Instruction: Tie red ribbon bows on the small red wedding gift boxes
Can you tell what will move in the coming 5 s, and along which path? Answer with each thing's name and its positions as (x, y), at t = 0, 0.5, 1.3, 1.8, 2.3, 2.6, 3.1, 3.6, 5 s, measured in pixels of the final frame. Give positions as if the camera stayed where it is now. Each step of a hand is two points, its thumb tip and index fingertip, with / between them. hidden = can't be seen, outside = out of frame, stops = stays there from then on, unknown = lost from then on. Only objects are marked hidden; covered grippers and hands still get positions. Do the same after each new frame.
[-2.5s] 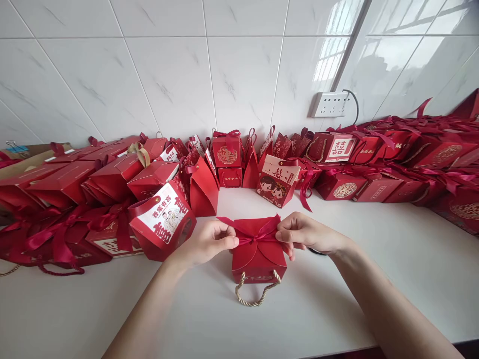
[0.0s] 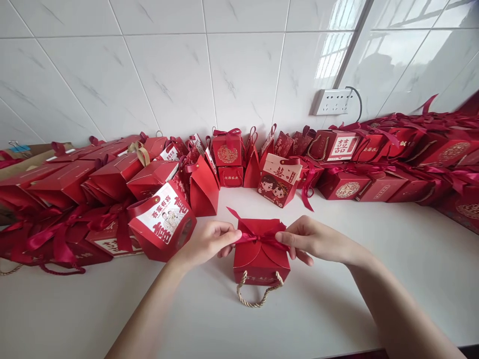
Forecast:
red gift box with gold rope handles and ribbon: (260, 254) (261, 256) (262, 256) (252, 279) (264, 271) (260, 273) (255, 268) (258, 261) (252, 233)
left hand: (243, 231)/(226, 247) (245, 241)/(231, 257) (242, 248)/(227, 257) (239, 229)/(234, 234) (230, 219)/(229, 208) (245, 250)/(250, 226) (251, 253)/(253, 230) (252, 242)/(248, 229) (243, 227)/(246, 209)
right hand: (272, 235)/(296, 260) (276, 242)/(294, 256) (284, 231)/(301, 244) (286, 250)/(253, 223) (282, 214)/(284, 239) (278, 239)/(287, 244) (267, 240)/(271, 238) (273, 210)/(271, 217) (270, 231)/(282, 231)

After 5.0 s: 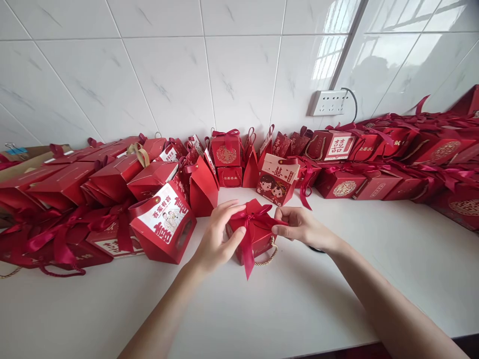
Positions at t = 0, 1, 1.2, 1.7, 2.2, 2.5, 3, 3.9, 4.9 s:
red gift box with gold rope handles and ribbon: (251, 231) (251, 232) (251, 232) (252, 232) (253, 232) (253, 232) (253, 231) (253, 233) (260, 252)
left hand: (243, 225)/(246, 208) (250, 241)/(257, 222) (250, 240)/(257, 221) (250, 240)/(257, 222) (251, 241)/(257, 221) (251, 241)/(258, 222) (251, 241)/(257, 221) (251, 243)/(258, 224) (242, 223)/(237, 228)
right hand: (270, 229)/(281, 229) (268, 243)/(263, 239) (267, 238)/(269, 246) (271, 222)/(285, 247) (266, 247)/(274, 262) (270, 251)/(277, 268) (267, 280)/(259, 285) (305, 323)/(293, 336) (269, 218)/(281, 229)

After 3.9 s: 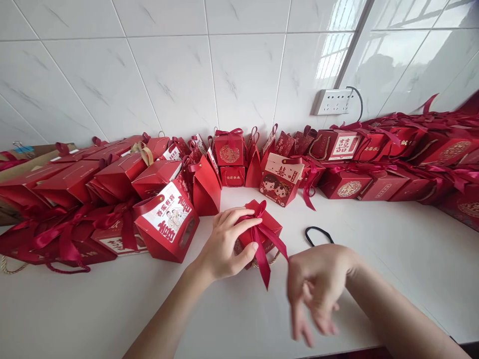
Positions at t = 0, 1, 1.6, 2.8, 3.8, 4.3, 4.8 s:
red gift box with gold rope handles and ribbon: (257, 232) (264, 252) (262, 248) (258, 248) (257, 247) (256, 249) (253, 245)
left hand: (255, 243)/(262, 223) (245, 222)/(241, 227) (246, 226)/(239, 235) (244, 222)/(225, 236) (240, 222)/(221, 235) (250, 236)/(222, 239) (242, 221)/(233, 230)
right hand: (310, 324)/(297, 337) (273, 217)/(285, 229) (274, 215)/(284, 229) (269, 221)/(280, 234) (271, 216)/(280, 231) (270, 227)/(287, 235) (270, 221)/(283, 232)

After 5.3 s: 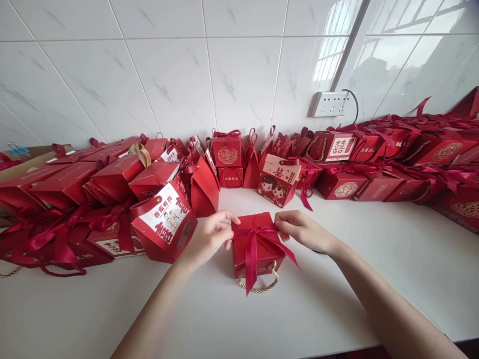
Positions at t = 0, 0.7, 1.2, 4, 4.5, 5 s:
red gift box with gold rope handles and ribbon: (257, 246) (256, 239) (255, 219) outside hidden hidden
left hand: (231, 231)/(238, 227) (237, 221)/(227, 237) (255, 245)/(250, 260) unknown
right hand: (274, 225)/(286, 236) (267, 264)/(259, 200) (257, 240)/(272, 194) outside unknown

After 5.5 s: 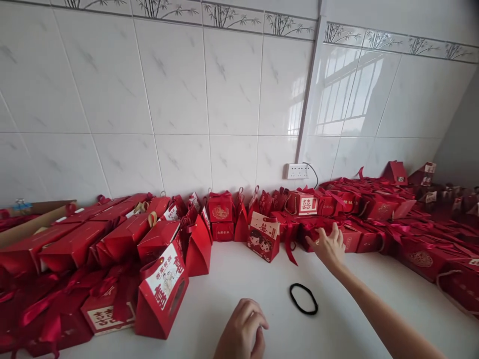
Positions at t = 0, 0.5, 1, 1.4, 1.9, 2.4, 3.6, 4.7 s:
red gift box with round gold emblem, red cord handles and ribbon: (314, 235) (323, 247) (315, 249) (252, 310) (259, 328) (245, 297) (238, 286) (243, 295)
left hand: (251, 331)/(267, 331) (256, 333)/(269, 338) (255, 314)/(261, 308) (226, 280)/(228, 288) (202, 274)/(225, 285) (236, 282)/(235, 271) (227, 280)/(224, 289) (225, 280)/(217, 320)
right hand: (309, 235)/(315, 230) (326, 252)/(332, 239) (324, 254)/(329, 239) (293, 311)/(284, 295) (273, 279)/(271, 279) (261, 314)/(238, 265) (250, 308)/(253, 253) (255, 275)/(270, 293)

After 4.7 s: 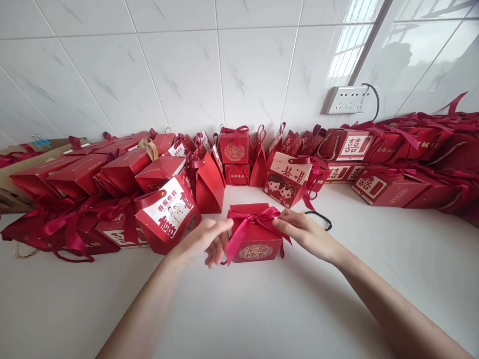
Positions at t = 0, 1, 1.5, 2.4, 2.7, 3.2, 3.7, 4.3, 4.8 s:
red gift box with round gold emblem, red cord handles and ribbon: (254, 235) (244, 243) (259, 235) (263, 241) (262, 241) (261, 241) (263, 248) (270, 252) (271, 253)
left hand: (234, 220)/(225, 255) (178, 214)/(168, 229) (192, 201)/(185, 223) (236, 217)/(229, 231) (239, 220)/(221, 231) (243, 225)/(226, 238) (244, 235)/(226, 249) (251, 244)/(233, 256) (251, 244)/(233, 256)
right hand: (271, 218)/(286, 236) (343, 191)/(352, 206) (371, 175)/(365, 204) (281, 221)/(293, 233) (280, 225)/(292, 236) (282, 228)/(296, 238) (284, 235)/(305, 239) (295, 238)/(296, 248) (271, 228)/(265, 237)

